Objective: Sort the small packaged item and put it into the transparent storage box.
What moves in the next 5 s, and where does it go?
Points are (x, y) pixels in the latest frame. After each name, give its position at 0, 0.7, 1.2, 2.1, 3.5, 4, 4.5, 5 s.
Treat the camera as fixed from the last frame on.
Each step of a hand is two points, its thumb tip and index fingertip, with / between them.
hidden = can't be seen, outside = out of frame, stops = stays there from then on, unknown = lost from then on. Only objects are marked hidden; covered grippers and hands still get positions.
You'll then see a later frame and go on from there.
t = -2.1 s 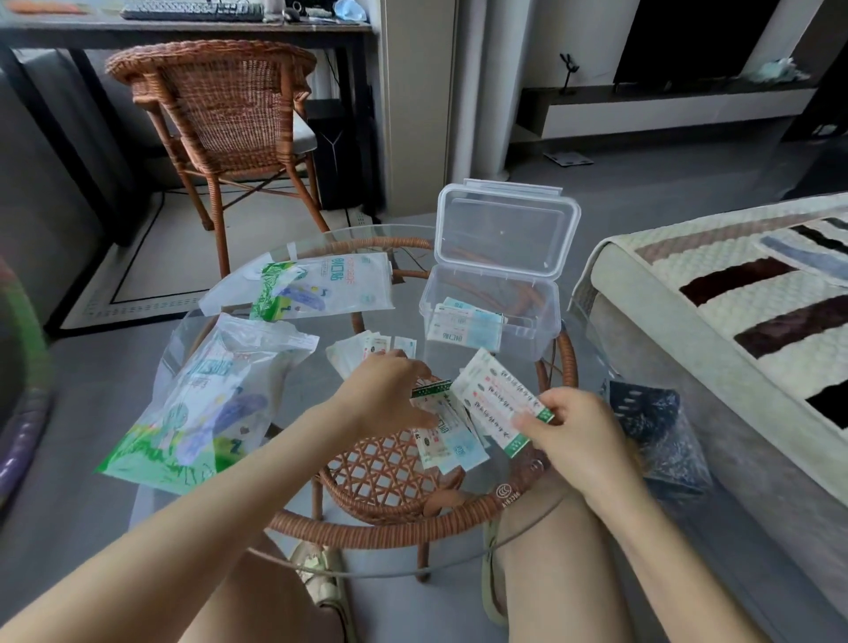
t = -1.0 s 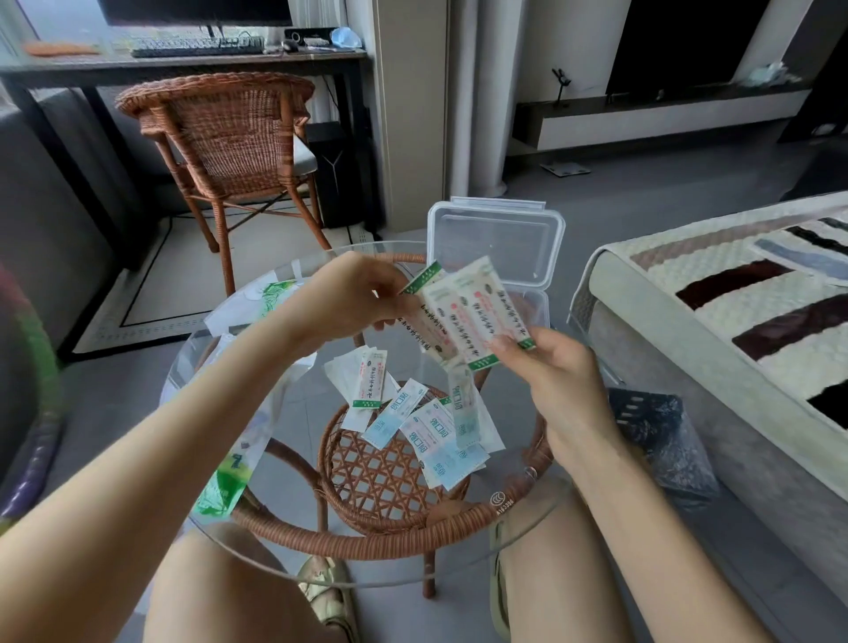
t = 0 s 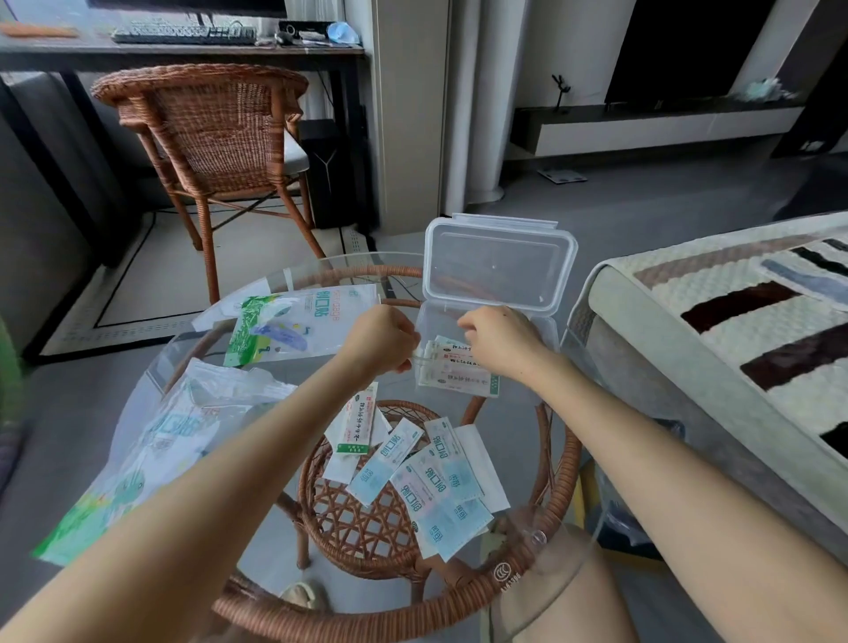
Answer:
wide white and blue bandage packets: (441, 497) (441, 497) (452, 482) (390, 390) (448, 400) (476, 334) (464, 364) (461, 368)
left hand: (412, 332)/(418, 345) (410, 327)/(405, 343) (447, 528)/(465, 466) (379, 391)/(369, 416) (446, 414)/(450, 400) (414, 328)/(409, 350) (388, 330)/(393, 345) (377, 397)/(339, 407)
right hand: (482, 338)/(470, 355) (444, 363)/(449, 364) (469, 468)/(475, 454) (456, 530)/(447, 507) (455, 371)/(446, 351) (494, 336)/(504, 345) (494, 325)/(497, 330) (470, 446)/(505, 429)

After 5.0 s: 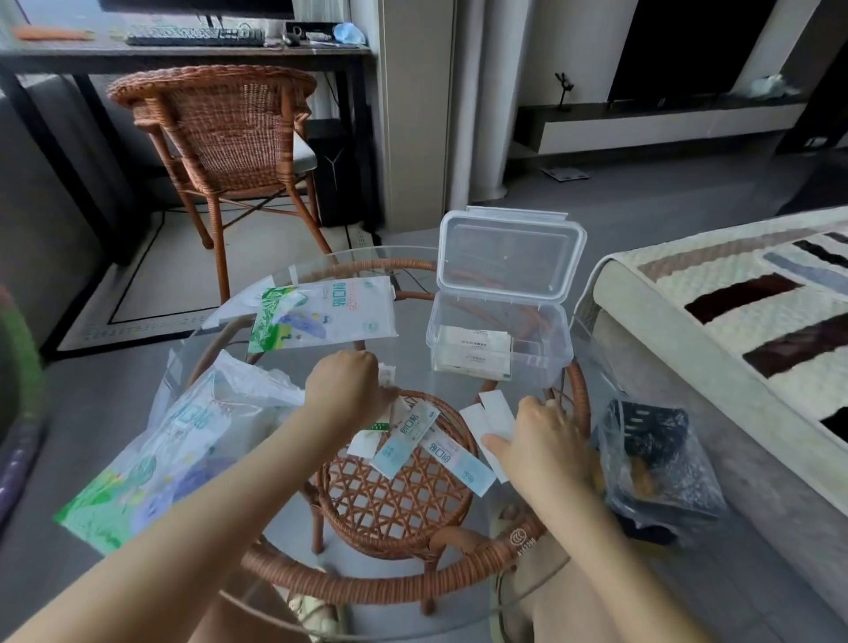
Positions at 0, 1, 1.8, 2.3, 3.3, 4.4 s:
bunch of narrow bandage strips: (448, 444) (450, 444) (417, 445) (420, 437) (460, 447) (525, 328)
left hand: (396, 380)/(361, 388) (407, 425)/(404, 429) (396, 440)/(391, 443) (380, 448)/(397, 455) (443, 459)/(437, 404) (469, 344)/(474, 337)
right hand: (484, 424)/(517, 410) (493, 437)/(506, 424) (449, 450)/(454, 433) (417, 438)/(441, 425) (471, 455)/(463, 429) (539, 322)/(543, 312)

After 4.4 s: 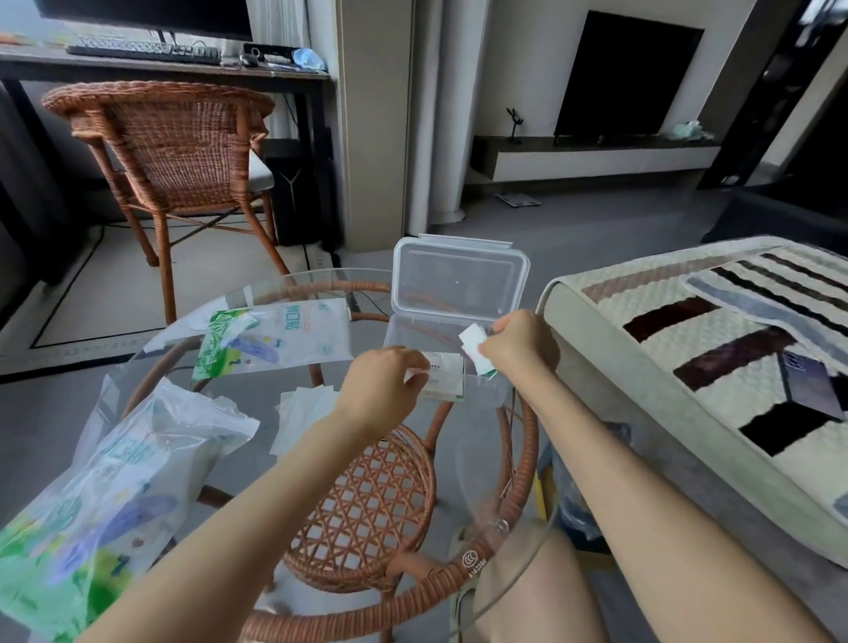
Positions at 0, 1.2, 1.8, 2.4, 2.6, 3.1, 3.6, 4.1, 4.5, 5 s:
bunch of narrow bandage strips: (477, 349) (476, 380) (481, 384) (480, 388) (483, 388) (487, 378) stops
wide white bandage packet: (305, 415) (305, 415) (305, 415) (305, 415) (305, 415) (305, 415) (305, 415) (319, 425) (327, 419) (442, 340)
left hand: (422, 366)/(428, 358) (423, 378)/(432, 374) (422, 377)/(433, 374) (425, 372)/(437, 365) (425, 372)/(435, 366) (430, 374)/(437, 364) (423, 376)/(435, 369) (290, 419)/(297, 414) (299, 432)/(320, 428) (313, 395)/(333, 369)
right hand: (490, 343)/(493, 333) (487, 391)/(468, 365) (477, 371)/(481, 369) (485, 396)/(473, 381) (496, 375)/(468, 393) (491, 359)/(467, 354) (503, 349)/(467, 356) (356, 421)/(366, 418) (357, 412)/(359, 424) (474, 327)/(454, 322)

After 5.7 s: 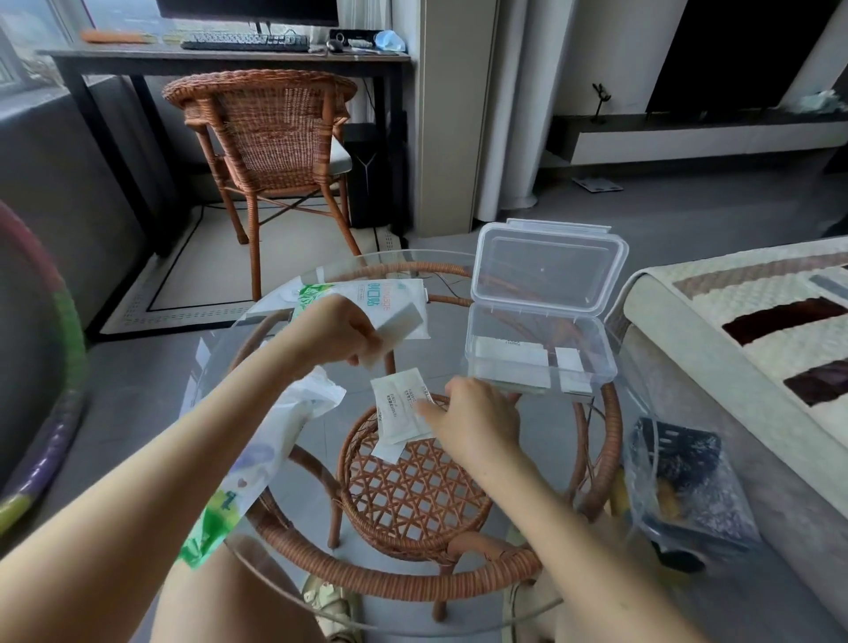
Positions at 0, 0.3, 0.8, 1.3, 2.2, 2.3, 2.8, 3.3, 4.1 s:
white bandage packet with black print: (404, 403) (390, 403) (480, 308) (519, 337) (516, 363) stops
narrow white bandage strip: (394, 331) (366, 325) (353, 326) (380, 337) (378, 367) (380, 374) (437, 435) (562, 395) (571, 353)
narrow white bandage strip: (390, 448) (390, 448) (390, 448) (390, 448) (390, 454) (404, 462) (447, 477) (611, 426) (579, 352)
left hand: (371, 345)/(377, 350) (364, 350)/(365, 348) (355, 350)/(356, 350) (377, 359)/(381, 360) (358, 368)/(366, 379) (362, 373)/(370, 382) (442, 424)/(445, 428) (544, 363)/(539, 381) (498, 339)/(516, 334)
right hand: (422, 394)/(442, 409) (417, 417)/(428, 411) (486, 345)/(494, 330) (552, 349)/(559, 337) (416, 429)/(388, 415) (421, 451)/(414, 429) (449, 451)/(458, 445) (545, 384)/(545, 376) (605, 348)/(592, 352)

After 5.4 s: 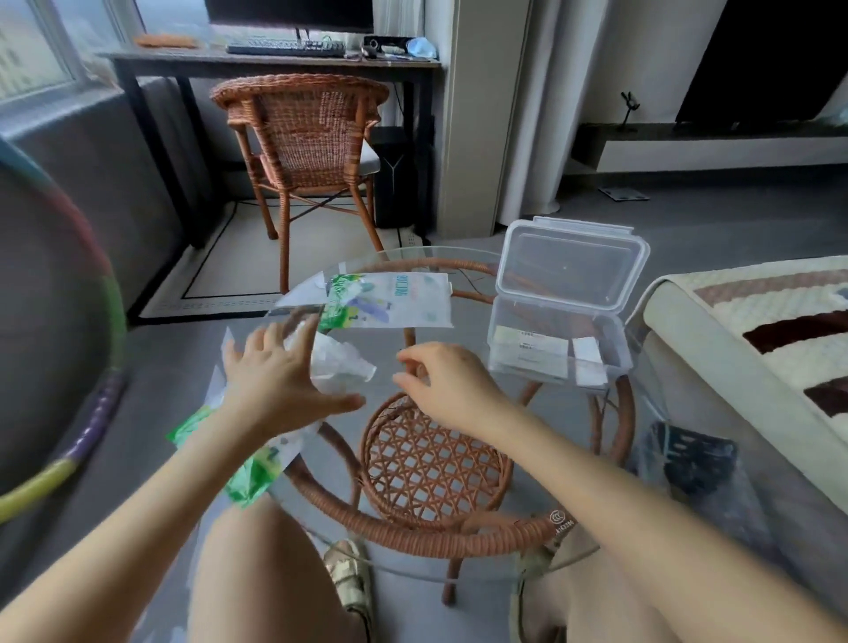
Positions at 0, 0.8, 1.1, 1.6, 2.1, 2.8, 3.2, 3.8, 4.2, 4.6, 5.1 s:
green and white plastic bandage bag: (272, 404) (360, 381) (351, 374) (353, 340) (382, 313) (406, 322) (394, 278) (376, 224) (393, 233) (386, 256) (411, 263)
large translucent white bandage packet: hidden hidden (475, 375) (509, 462) (509, 462) (509, 462) (509, 462) hidden hidden hidden hidden
left hand: (364, 393)/(317, 307) (402, 423)/(389, 330) (388, 412)/(369, 321) (372, 396)/(412, 324) (367, 331)/(458, 311) (356, 332)/(464, 299) (398, 278)/(412, 253) (365, 236)/(432, 212) (345, 243)/(424, 207) (354, 280)/(426, 224) (368, 282)/(336, 152)
right hand: (393, 372)/(394, 356) (424, 382)/(426, 375) (487, 385)/(483, 399) (495, 380)/(499, 383) (458, 369)/(460, 372) (448, 388)/(449, 385) (463, 392)/(464, 388) (489, 371)/(494, 361) (455, 317)/(452, 302) (442, 302)/(446, 309) (470, 312)/(464, 297)

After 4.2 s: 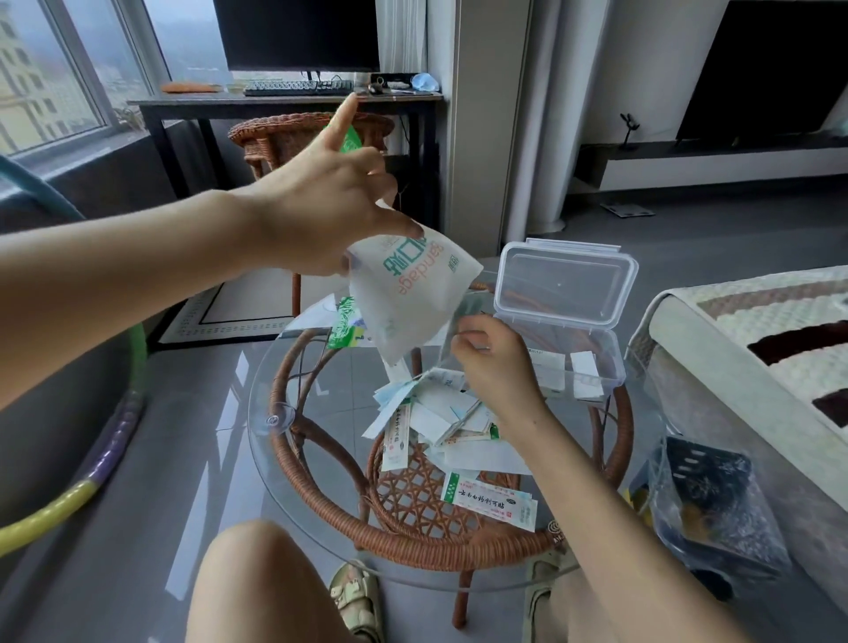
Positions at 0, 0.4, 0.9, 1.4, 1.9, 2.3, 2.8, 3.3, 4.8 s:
green and white plastic bandage bag: (391, 259) (385, 280) (408, 285) (421, 293) (451, 233) (432, 276) (408, 257) (469, 262) (387, 308)
pile of assorted bandage packets: (444, 424) (444, 424) (444, 424) (444, 424) (444, 424) (444, 424) (444, 424) (444, 424) (467, 417)
left hand: (348, 269)/(419, 234) (357, 302)/(421, 249) (368, 303)/(340, 189) (363, 234)/(364, 239) (392, 175)/(377, 158) (423, 274)/(374, 252) (423, 281)/(411, 271) (428, 290)/(433, 235) (466, 422)/(452, 407)
right hand: (452, 333)/(449, 320) (438, 320)/(442, 326) (465, 328)/(458, 315) (470, 357)/(463, 358) (467, 317)/(466, 324) (464, 316)/(458, 334) (449, 315)/(442, 333) (475, 310)/(466, 312) (481, 409)/(495, 393)

